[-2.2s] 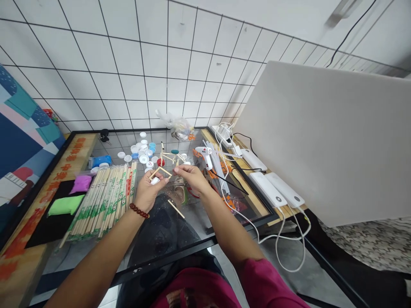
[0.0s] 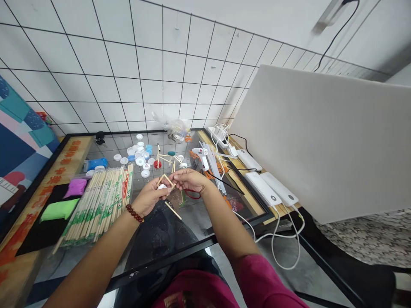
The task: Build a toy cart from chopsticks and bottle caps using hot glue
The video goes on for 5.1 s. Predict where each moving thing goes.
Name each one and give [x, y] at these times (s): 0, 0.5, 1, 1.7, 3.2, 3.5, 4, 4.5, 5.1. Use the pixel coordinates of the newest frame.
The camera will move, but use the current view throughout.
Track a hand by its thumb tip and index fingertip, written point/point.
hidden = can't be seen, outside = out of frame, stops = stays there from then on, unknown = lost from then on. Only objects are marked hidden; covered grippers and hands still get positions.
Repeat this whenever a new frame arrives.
left hand: [175, 189]/[168, 186] [173, 188]/[167, 185] [173, 190]/[167, 187] [172, 188]/[166, 184] [164, 177]/[164, 178] [159, 176]/[161, 176] [160, 180]/[161, 174] [163, 179]/[160, 177] [163, 181]/[157, 173]
right hand: [173, 179]/[169, 179] [172, 181]/[168, 178] [171, 181]/[169, 179] [171, 179]/[171, 178] [170, 168]/[171, 176] [168, 172]/[169, 175] [165, 175]/[165, 175] [165, 179]/[161, 181] [165, 179]/[161, 180]

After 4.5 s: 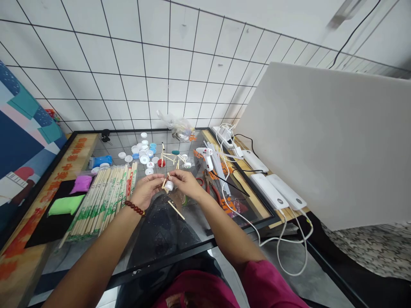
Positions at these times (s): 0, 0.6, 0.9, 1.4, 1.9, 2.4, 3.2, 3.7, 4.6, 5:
chopstick frame with white bottle-cap wheel: [167, 184] [166, 184] [166, 185] [166, 185] [163, 186] [161, 179] [165, 178] [168, 178] [166, 176] [164, 175]
left hand: [167, 179]/[163, 176] [167, 180]/[161, 172] [167, 178]/[163, 176] [167, 179]/[163, 176] [167, 178]/[163, 175] [170, 181]/[164, 167] [172, 183]/[169, 175] [175, 185]/[171, 176] [174, 183]/[171, 175] [172, 180]/[169, 172]
right hand: [169, 178]/[165, 180] [169, 179]/[165, 179] [169, 179]/[165, 179] [169, 180]/[164, 180] [166, 182]/[164, 183] [167, 179]/[166, 181] [172, 174]/[169, 172] [174, 173]/[172, 175] [171, 176]/[170, 164] [172, 174]/[169, 162]

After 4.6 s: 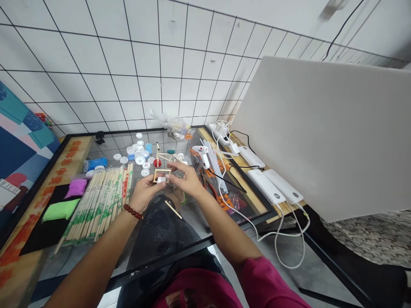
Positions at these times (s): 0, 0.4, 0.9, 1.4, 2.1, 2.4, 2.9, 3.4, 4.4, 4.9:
chopstick frame with white bottle-cap wheel: [161, 176] [159, 175] [159, 174] [159, 170] [162, 173] [162, 174] [162, 175] [160, 174] [154, 170] [162, 173]
left hand: [169, 183]/[166, 175] [167, 180]/[164, 172] [166, 179]/[164, 171] [156, 172]/[159, 168] [166, 181]/[164, 172] [167, 181]/[165, 172] [167, 181]/[164, 171] [166, 180]/[163, 170] [159, 178]/[157, 168] [166, 183]/[164, 171]
right hand: [166, 176]/[165, 164] [167, 174]/[164, 162] [166, 176]/[165, 159] [165, 173]/[164, 175] [170, 168]/[167, 166] [170, 168]/[166, 166] [169, 169]/[167, 168] [167, 172]/[167, 161] [196, 163]/[193, 159] [171, 167]/[169, 162]

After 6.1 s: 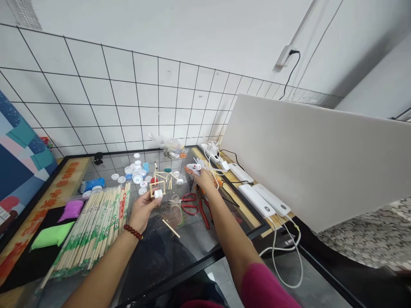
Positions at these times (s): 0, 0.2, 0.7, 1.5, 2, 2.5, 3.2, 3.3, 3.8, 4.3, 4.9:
white hot glue gun: [195, 168] [199, 165] [179, 175] [179, 178] [179, 178] [179, 179] [180, 178] stops
right hand: [193, 174]/[197, 172] [198, 170]/[199, 170] [182, 184]/[180, 179] [182, 185]/[182, 179] [183, 185]/[182, 179] [183, 185]/[182, 179] [182, 186]/[182, 180] [183, 185]/[183, 179] stops

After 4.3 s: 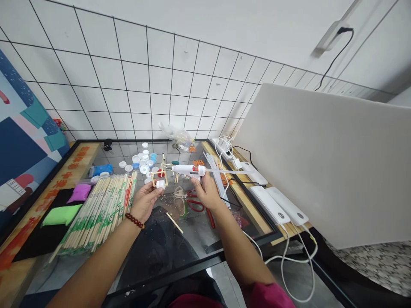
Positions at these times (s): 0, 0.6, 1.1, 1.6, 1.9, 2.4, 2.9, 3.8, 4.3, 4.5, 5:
white hot glue gun: [189, 170] [190, 170] [190, 171] [207, 161] [206, 162] [206, 166] stops
left hand: [163, 188]/[160, 180] [164, 189]/[158, 182] [164, 189]/[159, 179] [164, 189]/[159, 180] [164, 189]/[159, 180] [165, 189]/[161, 180] [168, 192]/[165, 182] [164, 188]/[162, 178] [173, 194]/[171, 181] [168, 190]/[167, 179] [163, 193]/[169, 183]
right hand: [193, 179]/[193, 173] [192, 177]/[191, 175] [192, 179]/[191, 177] [204, 167]/[207, 162] [204, 166]/[206, 162] [207, 178]/[211, 171] [171, 183]/[178, 166] [166, 192]/[169, 184] [167, 193]/[169, 187] [167, 194]/[167, 187] [172, 185]/[172, 179]

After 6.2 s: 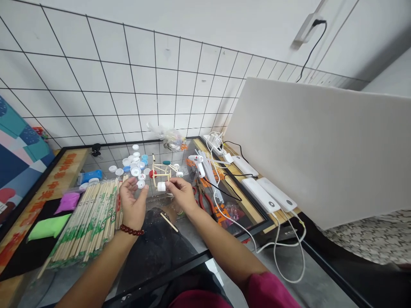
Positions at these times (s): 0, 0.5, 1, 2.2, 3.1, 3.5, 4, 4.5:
chopstick frame with white bottle-cap wheel: [161, 181] [161, 182] [160, 183] [149, 182] stops
white hot glue gun: [198, 163] [198, 163] [198, 163] [202, 158] [177, 177] stops
left hand: [148, 185]/[136, 179] [165, 194]/[153, 191] [164, 194]/[153, 191] [154, 187]/[146, 181] stops
right hand: [167, 183]/[166, 185] [165, 184]/[166, 185] [165, 184]/[166, 184] [198, 161]/[198, 157] [177, 186]/[175, 178] stops

